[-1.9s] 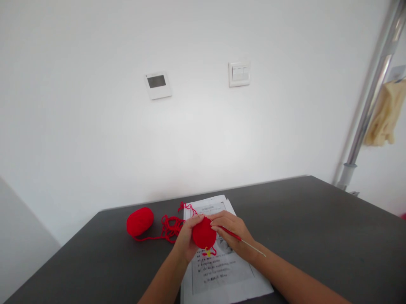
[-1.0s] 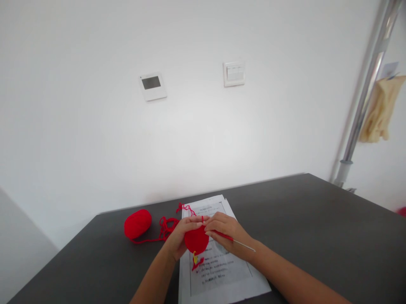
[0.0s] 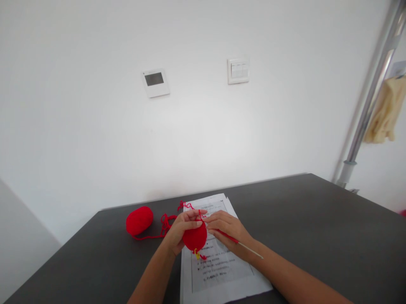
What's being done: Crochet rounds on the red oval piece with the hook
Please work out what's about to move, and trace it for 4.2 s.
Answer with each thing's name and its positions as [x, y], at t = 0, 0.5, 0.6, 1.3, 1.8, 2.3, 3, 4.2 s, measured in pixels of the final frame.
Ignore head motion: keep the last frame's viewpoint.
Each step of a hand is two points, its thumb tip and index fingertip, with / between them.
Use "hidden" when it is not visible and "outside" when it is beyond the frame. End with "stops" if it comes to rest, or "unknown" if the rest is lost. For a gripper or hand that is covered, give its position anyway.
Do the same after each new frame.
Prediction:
red oval crochet piece: [195, 237] [196, 236] [196, 234] [190, 236] [188, 239] [187, 241] [188, 243] [199, 240]
red-handled crochet hook: [232, 239] [232, 234] [233, 232] [231, 235] [233, 233] [232, 231] [232, 224] [236, 235]
left hand: [204, 225]/[206, 212] [204, 222]/[206, 211] [204, 222]/[205, 211] [201, 226]/[201, 218] [198, 228]/[201, 222] [197, 233]/[200, 226] [198, 235]/[200, 228] [207, 228]/[206, 220]

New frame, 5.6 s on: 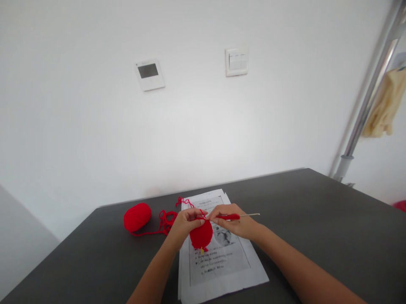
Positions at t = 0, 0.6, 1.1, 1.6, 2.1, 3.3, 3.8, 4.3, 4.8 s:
red oval crochet piece: [201, 234] [206, 232] [201, 233] [202, 227] [206, 230] [199, 224] [196, 228] [195, 231] [197, 235]
red-handled crochet hook: [232, 217] [227, 230] [228, 237] [226, 236] [224, 234] [228, 219] [232, 210] [233, 210] [231, 232]
left hand: [208, 222]/[207, 215] [210, 220]/[211, 211] [205, 212]/[205, 218] [203, 210]/[204, 214] [203, 212]/[203, 219] [203, 216]/[204, 211] [202, 216]/[201, 210] [202, 221]/[202, 216] [204, 222]/[204, 217]
right hand: [214, 220]/[210, 224] [210, 223]/[207, 225] [208, 228]/[204, 229] [208, 224]/[204, 224] [209, 224]/[207, 226] [210, 218]/[206, 221] [212, 212]/[210, 216] [214, 214]/[212, 220] [210, 228]/[204, 226]

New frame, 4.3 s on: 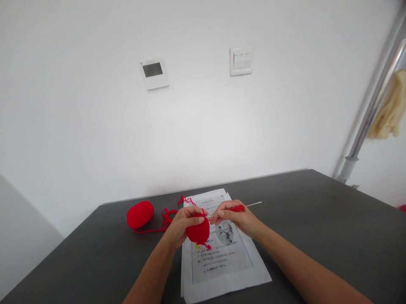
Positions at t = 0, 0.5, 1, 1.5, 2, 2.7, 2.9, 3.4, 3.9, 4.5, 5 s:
red oval crochet piece: [198, 230] [201, 234] [204, 229] [211, 224] [202, 224] [199, 230] [201, 234] [205, 236] [194, 232] [191, 237] [193, 236]
red-handled crochet hook: [236, 209] [234, 231] [233, 221] [231, 229] [226, 240] [232, 238] [232, 233] [232, 229] [234, 222] [233, 220] [233, 216]
left hand: [206, 220]/[205, 215] [207, 221]/[207, 216] [209, 215]/[210, 210] [209, 211]/[208, 203] [203, 207]/[203, 208] [206, 215]/[206, 218] [206, 214]/[206, 216] [211, 224]/[213, 208] [202, 220]/[205, 208] [199, 227]/[204, 215] [201, 227]/[204, 217]
right hand: [218, 213]/[215, 219] [213, 227]/[208, 225] [213, 220]/[208, 221] [214, 216]/[211, 219] [210, 225]/[207, 224] [211, 231]/[206, 230] [211, 231]/[206, 231] [211, 227]/[208, 228] [211, 221]/[209, 221] stops

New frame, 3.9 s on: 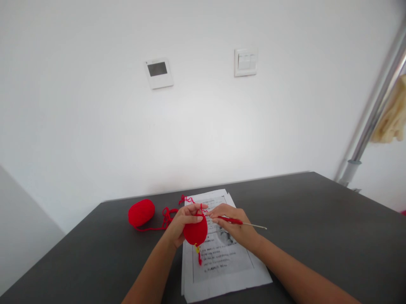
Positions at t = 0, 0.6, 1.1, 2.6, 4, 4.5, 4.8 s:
red oval crochet piece: [195, 231] [192, 235] [194, 235] [204, 231] [209, 230] stops
red-handled crochet hook: [235, 221] [235, 220] [235, 215] [237, 211] [233, 232] [231, 238] [227, 239]
left hand: [204, 219]/[207, 207] [200, 226]/[206, 214] [203, 226]/[205, 216] [209, 219]/[209, 211] [213, 216]/[212, 207] [212, 214]/[212, 206] [213, 214]/[210, 202]
right hand: [213, 220]/[211, 220] [213, 223]/[211, 224] [214, 221]/[211, 222] [218, 214]/[218, 217] [214, 224]/[210, 225] stops

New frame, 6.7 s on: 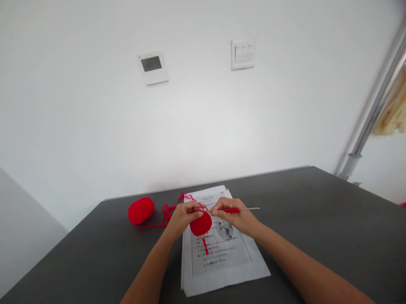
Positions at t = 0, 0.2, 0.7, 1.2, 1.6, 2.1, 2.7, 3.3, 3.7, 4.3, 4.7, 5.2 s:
red oval crochet piece: [200, 223] [202, 227] [203, 230] [207, 227] [210, 225] [204, 232] [193, 228] [190, 229] [187, 229] [188, 229] [197, 233] [202, 229]
red-handled crochet hook: [232, 210] [231, 210] [231, 225] [231, 217] [225, 233] [231, 224] [232, 221] [233, 222] [233, 221] stops
left hand: [206, 215]/[206, 208] [206, 216]/[207, 209] [207, 219]/[207, 212] [210, 214]/[210, 202] [212, 211]/[211, 198] [208, 221]/[215, 207] [201, 218]/[207, 203] [198, 221]/[206, 209] [195, 221]/[203, 210] [196, 223]/[202, 213] [204, 224]/[204, 218] [209, 221]/[211, 209]
right hand: [212, 212]/[214, 216] [211, 213]/[213, 215] [211, 221]/[207, 222] [212, 213]/[210, 216] [210, 217]/[208, 218] [209, 219]/[208, 221] [211, 220]/[208, 220] [210, 221]/[208, 222] [211, 222]/[209, 225] [211, 221]/[209, 223] [210, 218]/[208, 221] [212, 216]/[207, 218]

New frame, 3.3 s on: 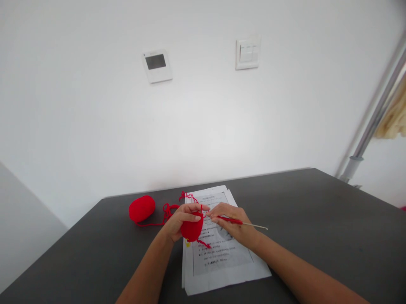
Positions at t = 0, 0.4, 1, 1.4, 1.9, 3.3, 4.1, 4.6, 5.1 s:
red oval crochet piece: [192, 228] [189, 228] [190, 228] [199, 232] [204, 228] [206, 229] [207, 224] [203, 227] [207, 226]
red-handled crochet hook: [235, 221] [236, 221] [236, 218] [234, 216] [234, 218] [236, 216] [234, 213] [238, 208] [236, 214]
left hand: [200, 220]/[208, 208] [197, 220]/[205, 209] [198, 222]/[204, 212] [206, 223]/[206, 217] [211, 220]/[213, 208] [211, 216]/[210, 211] [209, 212]/[209, 207] [209, 214]/[209, 208] [208, 214]/[209, 210]
right hand: [213, 220]/[211, 221] [214, 221]/[211, 224] [214, 220]/[212, 222] [212, 217]/[210, 220] [214, 216]/[210, 218] [219, 216]/[220, 219] [216, 212]/[217, 216] [217, 209]/[220, 212] [217, 212]/[217, 217]

